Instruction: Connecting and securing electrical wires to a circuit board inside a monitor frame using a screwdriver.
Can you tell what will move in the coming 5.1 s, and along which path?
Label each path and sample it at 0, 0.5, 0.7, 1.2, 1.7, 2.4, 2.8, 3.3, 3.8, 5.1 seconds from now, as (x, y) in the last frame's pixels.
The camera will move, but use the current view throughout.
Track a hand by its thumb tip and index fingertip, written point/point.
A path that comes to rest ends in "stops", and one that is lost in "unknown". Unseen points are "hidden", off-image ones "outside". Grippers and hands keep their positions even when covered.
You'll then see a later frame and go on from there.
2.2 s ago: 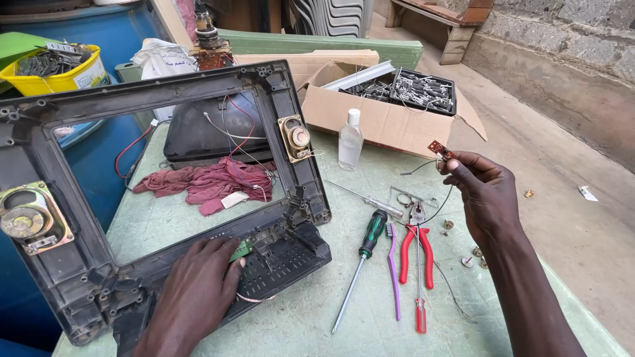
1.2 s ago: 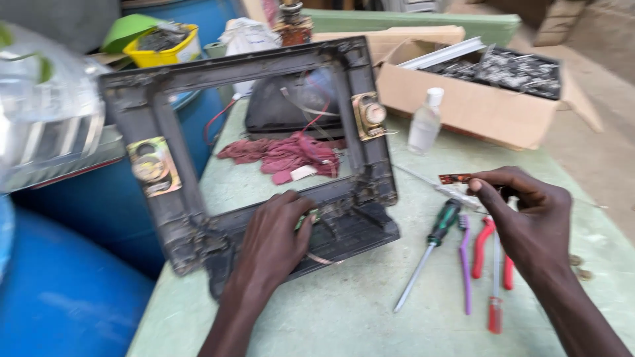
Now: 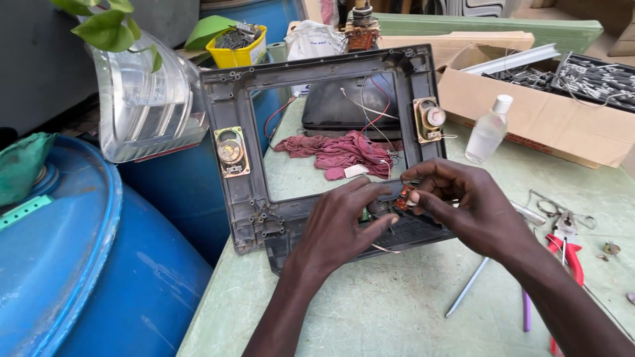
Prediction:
small circuit board with white cable: (405, 197) (385, 203) (390, 206) (396, 213) (394, 209) (379, 202) (382, 205) (386, 217) stops
left hand: (396, 217)/(393, 190) (378, 205)/(380, 197) (380, 203)/(386, 194) (364, 190)/(382, 181) (388, 202)/(388, 202) (367, 196)/(373, 198) (368, 205)/(374, 200) (373, 220)/(382, 209) (367, 237)/(367, 225) (371, 212)/(371, 186)
right hand: (410, 197)/(401, 181) (405, 210)/(389, 198) (409, 217)/(406, 225) (420, 209)/(412, 207) (410, 199)/(418, 203) (421, 240)/(415, 237) (415, 200)/(405, 198) (402, 222)/(395, 221) (413, 215)/(410, 216) (402, 216)/(404, 219)

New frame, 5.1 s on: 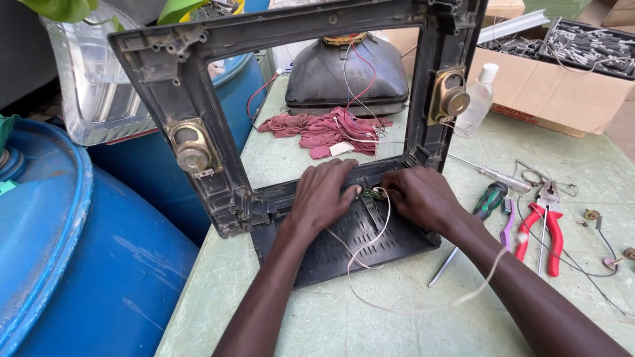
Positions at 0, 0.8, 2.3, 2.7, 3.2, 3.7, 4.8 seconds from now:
right hand: (388, 193)/(390, 196) (385, 186)/(385, 187) (396, 187)/(381, 185) (399, 179)/(388, 181) (400, 189)/(382, 191) (402, 191)/(379, 191) (403, 177)/(380, 181)

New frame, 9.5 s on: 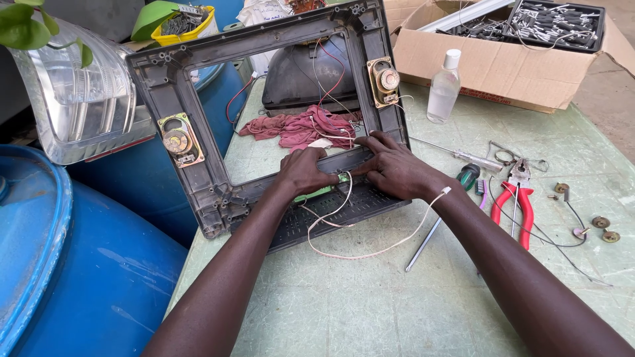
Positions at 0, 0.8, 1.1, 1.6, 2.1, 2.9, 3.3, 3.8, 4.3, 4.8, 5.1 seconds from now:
small circuit board with white cable: (343, 178) (341, 179) (341, 179) (350, 169) (345, 169) (348, 163) (350, 162) (359, 149) (360, 170) (361, 177) (364, 172)
left hand: (340, 179)/(328, 167) (338, 179)/(328, 166) (337, 177)/(328, 166) (332, 174)/(328, 163) (334, 186)/(336, 154) (339, 172)/(342, 164) (339, 173)/(342, 163) (333, 176)/(334, 149) (337, 174)/(337, 165) (354, 159)/(340, 168) (359, 158)/(352, 165)
right hand: (369, 175)/(349, 178) (359, 185)/(353, 181) (356, 180)/(352, 184) (364, 171)/(358, 170) (353, 165)/(350, 163) (361, 149)/(361, 156) (364, 148)/(365, 155) (373, 138)/(374, 143) (367, 155)/(368, 158) (368, 173)/(363, 174) (371, 165)/(366, 165)

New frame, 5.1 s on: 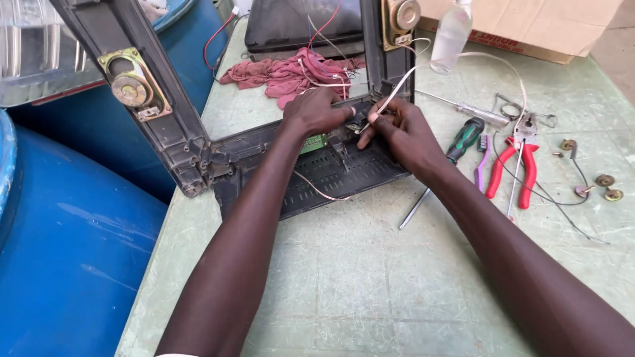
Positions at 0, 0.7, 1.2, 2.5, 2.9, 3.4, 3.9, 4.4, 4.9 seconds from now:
small circuit board with white cable: (357, 125) (352, 131) (352, 131) (354, 130) (353, 130) (354, 131) (355, 130) (360, 117) (361, 109)
left hand: (352, 111)/(345, 120) (347, 113)/(346, 122) (352, 110)/(325, 119) (341, 115)/(346, 115) (341, 116)/(347, 112) (345, 130)/(348, 118) (341, 134)/(338, 117) (341, 131)/(337, 117) (351, 117)/(355, 101)
right hand: (366, 117)/(360, 118) (366, 118)/(360, 121) (365, 117)/(367, 124) (367, 119)/(361, 121) (365, 119)/(359, 121) (366, 121)/(360, 122) (368, 118)/(362, 119) (381, 105)/(376, 108) (384, 101)/(377, 105)

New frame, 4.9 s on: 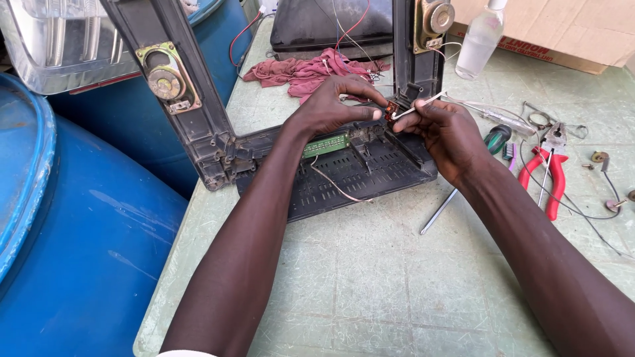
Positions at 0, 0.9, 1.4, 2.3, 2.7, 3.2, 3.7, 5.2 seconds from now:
small circuit board with white cable: (390, 111) (385, 114) (383, 119) (382, 119) (386, 118) (418, 87) (416, 89) (393, 119)
left hand: (379, 119)/(385, 104) (379, 123)/(382, 113) (377, 128)/(381, 118) (379, 125)/(383, 116) (379, 128)/(382, 117) (381, 124)/(382, 112) (379, 122)/(382, 111) (366, 108)/(377, 98)
right hand: (414, 104)/(406, 108) (405, 108)/(397, 115) (402, 111)/(396, 114) (403, 111)/(397, 114) (414, 103)/(408, 106) (451, 72)/(438, 73) (445, 70)/(432, 69) (423, 101)/(414, 104)

